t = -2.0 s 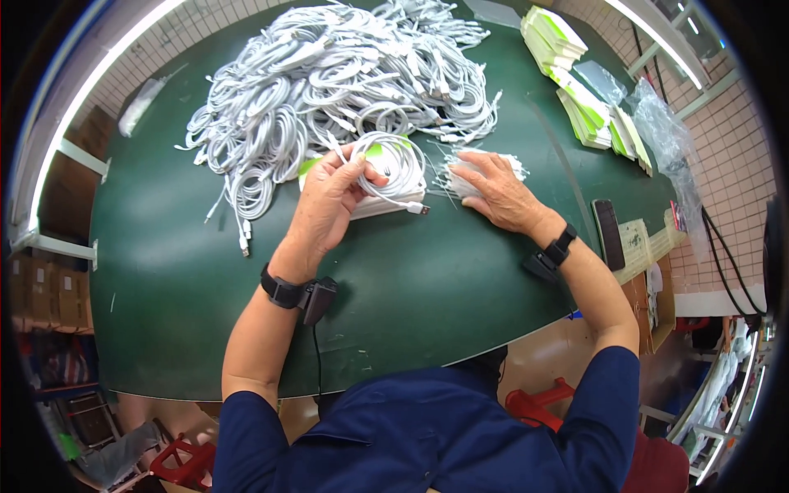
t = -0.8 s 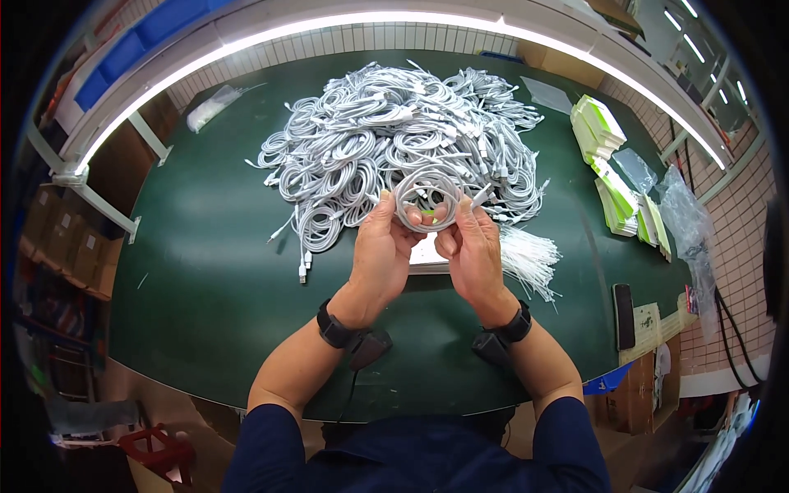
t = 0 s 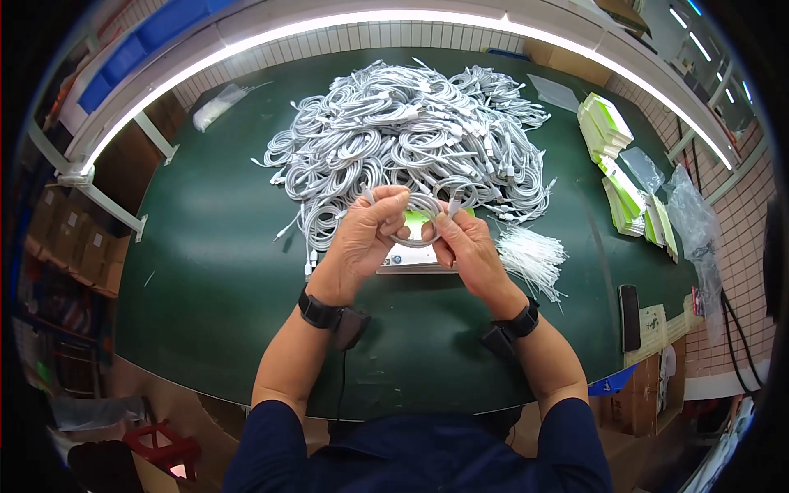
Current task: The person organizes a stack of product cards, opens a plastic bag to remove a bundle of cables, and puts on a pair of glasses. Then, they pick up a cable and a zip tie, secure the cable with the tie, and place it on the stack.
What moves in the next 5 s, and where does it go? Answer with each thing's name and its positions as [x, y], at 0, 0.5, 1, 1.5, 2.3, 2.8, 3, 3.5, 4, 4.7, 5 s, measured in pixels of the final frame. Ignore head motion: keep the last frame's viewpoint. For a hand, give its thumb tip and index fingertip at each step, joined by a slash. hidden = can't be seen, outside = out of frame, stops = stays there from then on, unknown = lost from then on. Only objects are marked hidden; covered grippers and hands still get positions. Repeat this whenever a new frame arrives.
coiled light gray USB cable: [415, 219] [412, 242] [424, 290] [428, 296] [432, 312] [430, 296] [429, 299] [431, 311] [426, 300] [440, 273] [443, 260]
left hand: [396, 192]/[404, 193] [417, 233]/[414, 215] [432, 280]/[441, 270] [432, 270]/[438, 276] [431, 317]/[443, 286] [436, 298]/[444, 271] [426, 297]/[436, 274] [432, 312]/[438, 299] [429, 299]/[433, 279] [423, 280]/[412, 228] [453, 314]/[464, 267]
right hand: [442, 217]/[422, 207] [436, 237]/[427, 249] [446, 286]/[437, 299] [446, 289]/[439, 300] [445, 318]/[444, 333] [441, 303]/[443, 317] [442, 299]/[441, 317] [443, 318]/[447, 329] [442, 301]/[441, 317] [457, 276]/[449, 293] [454, 263]/[445, 278]

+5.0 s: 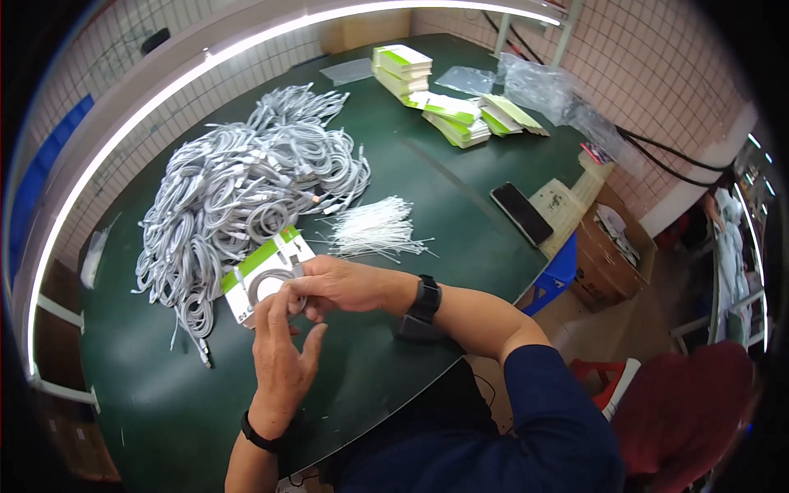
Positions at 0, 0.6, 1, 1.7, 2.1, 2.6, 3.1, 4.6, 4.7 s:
coiled light gray USB cable: [274, 290] [267, 261] [263, 234] hidden hidden hidden hidden hidden hidden
left hand: [317, 329]/[288, 285] [280, 294]/[273, 266] [297, 255]/[292, 239] [433, 175]/[415, 176] [497, 155]/[479, 159] [426, 171]/[414, 162] [341, 241]/[335, 262] [407, 213]/[395, 223] [394, 218]/[383, 236]
right hand: [286, 286]/[290, 304] [274, 253]/[260, 239] [267, 222]/[253, 221] [586, 156]/[577, 145] [658, 153]/[650, 151] [719, 152]/[716, 154] [726, 132]/[727, 134] [708, 146]/[708, 149] [706, 146]/[705, 149]

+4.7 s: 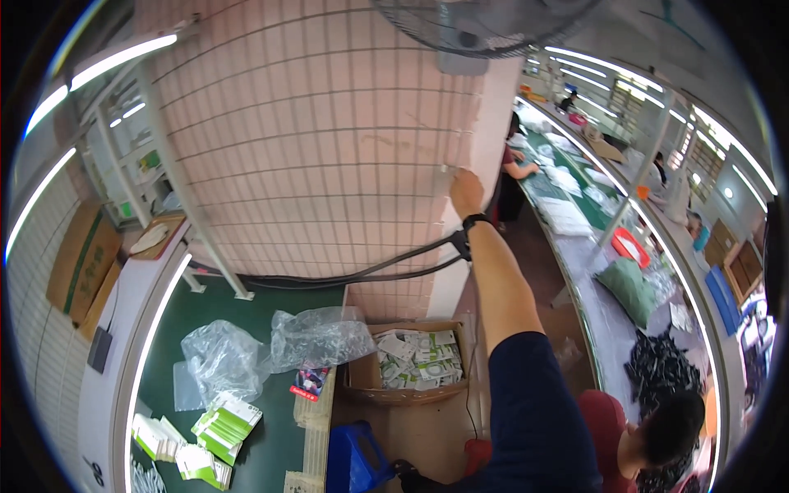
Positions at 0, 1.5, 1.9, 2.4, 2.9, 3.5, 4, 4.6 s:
right hand: [454, 177]/[456, 179] [452, 177]/[455, 183] [459, 179]/[463, 185] [469, 162]/[472, 160] [440, 163]/[450, 161] [443, 169]/[443, 167] [429, 198]/[433, 196] outside

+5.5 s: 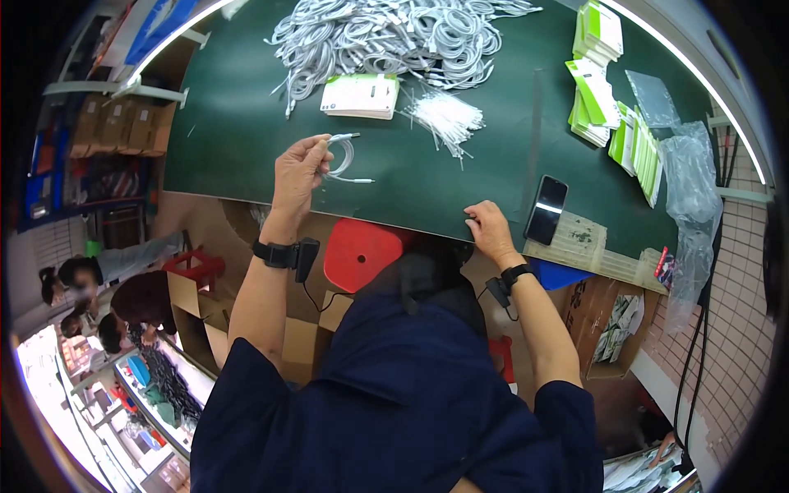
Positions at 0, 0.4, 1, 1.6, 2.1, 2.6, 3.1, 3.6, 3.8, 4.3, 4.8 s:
coiled light gray USB cable: [338, 157] [326, 169] [381, 125] [359, 130] [339, 124] [350, 116] [350, 101] [358, 95] [351, 100] [344, 123] [345, 131]
left hand: [324, 143]/[329, 138] [310, 152]/[316, 148] [364, 108]/[372, 110] [350, 126]/[358, 117] [342, 152]/[346, 142] [350, 144]/[357, 137] [349, 134]/[355, 124] [340, 99]/[357, 89] [330, 91]/[347, 83] [326, 101]/[343, 100] [340, 117]/[353, 114]
right hand: [470, 220]/[470, 211] [473, 220]/[472, 212] [438, 204]/[439, 200] [418, 182]/[417, 179] [348, 154]/[337, 146] [363, 128]/[353, 120] [365, 104]/[358, 103] [373, 97]/[365, 98] [364, 99]/[356, 104] [357, 121]/[354, 131] [357, 120]/[352, 130]

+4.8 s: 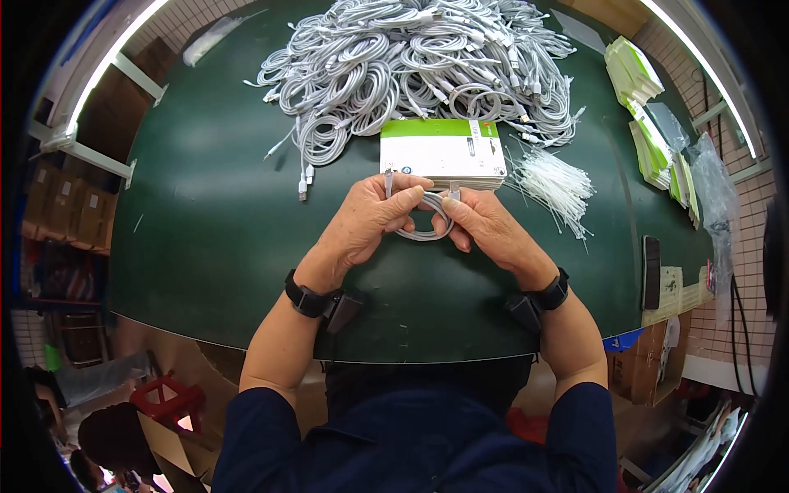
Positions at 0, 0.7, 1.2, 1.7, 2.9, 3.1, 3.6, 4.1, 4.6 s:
coiled light gray USB cable: [423, 216] [423, 237] [428, 204] [446, 177] [454, 193] [452, 205] [453, 203] [460, 196] [458, 186]
left hand: [418, 190]/[428, 186] [419, 245]/[428, 221] [418, 187]/[398, 136] [464, 226]/[480, 179] [453, 234]/[464, 225] [450, 249]/[459, 239] [449, 242]/[452, 232] [449, 239]/[454, 230] [448, 231]/[452, 223]
right hand: [448, 195]/[430, 214] [436, 239]/[434, 256] [449, 204]/[443, 222] [473, 177]/[452, 185] [461, 223]/[460, 202] [465, 240]/[462, 222] [460, 240]/[458, 214] [473, 234]/[470, 209] [470, 224]/[469, 209]

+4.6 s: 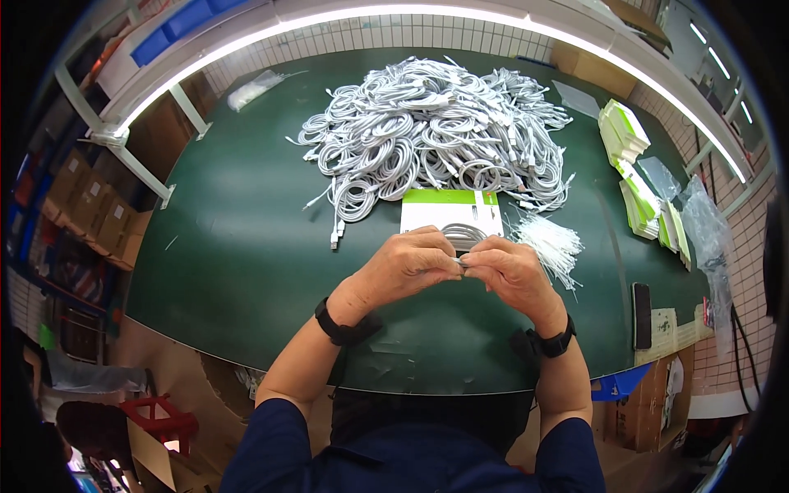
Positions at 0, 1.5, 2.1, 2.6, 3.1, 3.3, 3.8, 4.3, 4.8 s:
coiled light gray USB cable: [461, 243] [515, 215] [508, 213] [520, 200] [539, 200] [554, 193] [556, 183] [556, 193] [521, 210]
left hand: [452, 280]/[456, 272] [470, 281]/[478, 238] [441, 250]/[446, 200] [283, 461]/[285, 441] outside [308, 467]/[306, 455] [377, 469]/[375, 459] outside [325, 476]/[315, 480]
right hand: [471, 274]/[469, 261] [516, 237]/[520, 225] [517, 231]/[517, 219] [534, 220]/[535, 203] [552, 221]/[551, 205] [564, 215]/[561, 202] [568, 204]/[566, 194] [568, 214]/[566, 202] [533, 230]/[532, 216]

